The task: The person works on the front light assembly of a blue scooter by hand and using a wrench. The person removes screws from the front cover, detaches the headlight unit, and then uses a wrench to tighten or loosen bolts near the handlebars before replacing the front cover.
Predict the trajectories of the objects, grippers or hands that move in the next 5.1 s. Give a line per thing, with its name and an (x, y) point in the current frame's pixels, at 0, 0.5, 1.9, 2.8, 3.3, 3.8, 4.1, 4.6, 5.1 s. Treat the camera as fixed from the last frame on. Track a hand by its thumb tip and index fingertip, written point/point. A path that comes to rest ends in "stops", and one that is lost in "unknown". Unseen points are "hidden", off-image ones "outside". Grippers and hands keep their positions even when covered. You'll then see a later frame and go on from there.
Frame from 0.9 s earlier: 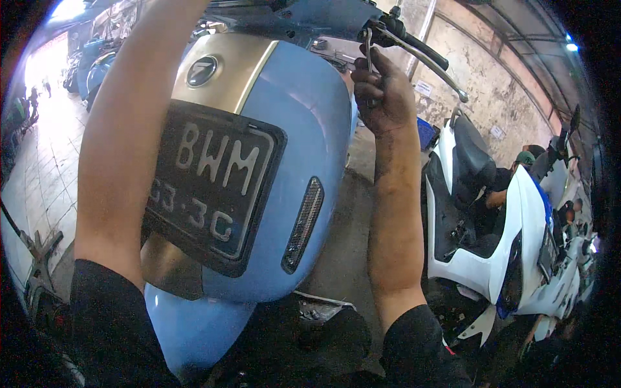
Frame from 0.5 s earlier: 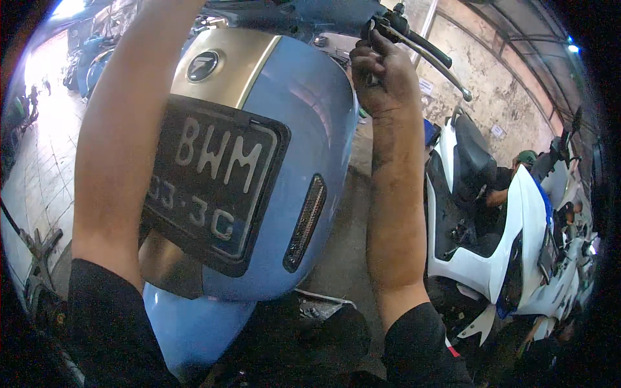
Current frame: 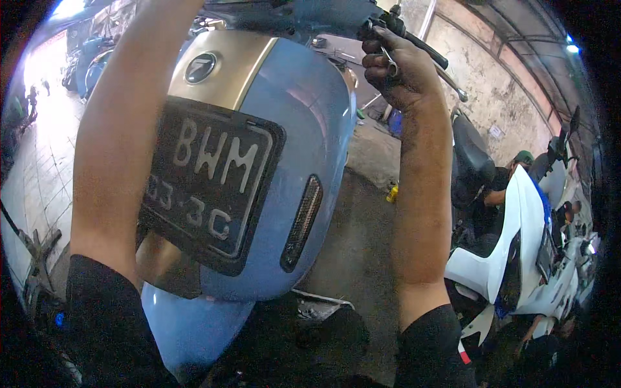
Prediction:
silver wrench: (384, 51) (370, 57) (368, 64) (400, 238) (383, 320) (364, 375) outside (402, 379) outside
right hand: (376, 28)/(372, 31) (365, 37)/(357, 43) (371, 39)/(355, 40) (402, 240)/(398, 239) (349, 377)/(351, 376) (365, 370)/(364, 376) outside (397, 379)/(403, 382) outside

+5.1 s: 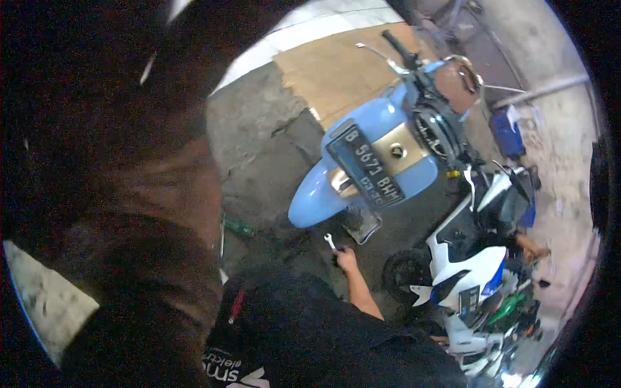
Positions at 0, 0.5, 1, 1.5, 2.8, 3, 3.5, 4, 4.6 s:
silver wrench: (333, 246) (347, 291) hidden hidden (463, 52) (471, 29) outside outside hidden
left hand: (243, 165)/(220, 110) (381, 161)/(378, 88) outside outside outside outside outside outside (445, 2)/(443, 9)
right hand: (334, 250)/(338, 248) (350, 295)/(352, 296) (358, 186)/(358, 185) (333, 110)/(331, 98) (447, 51)/(442, 50) (438, 27)/(436, 28) outside/(438, 2) outside/(450, 3) outside

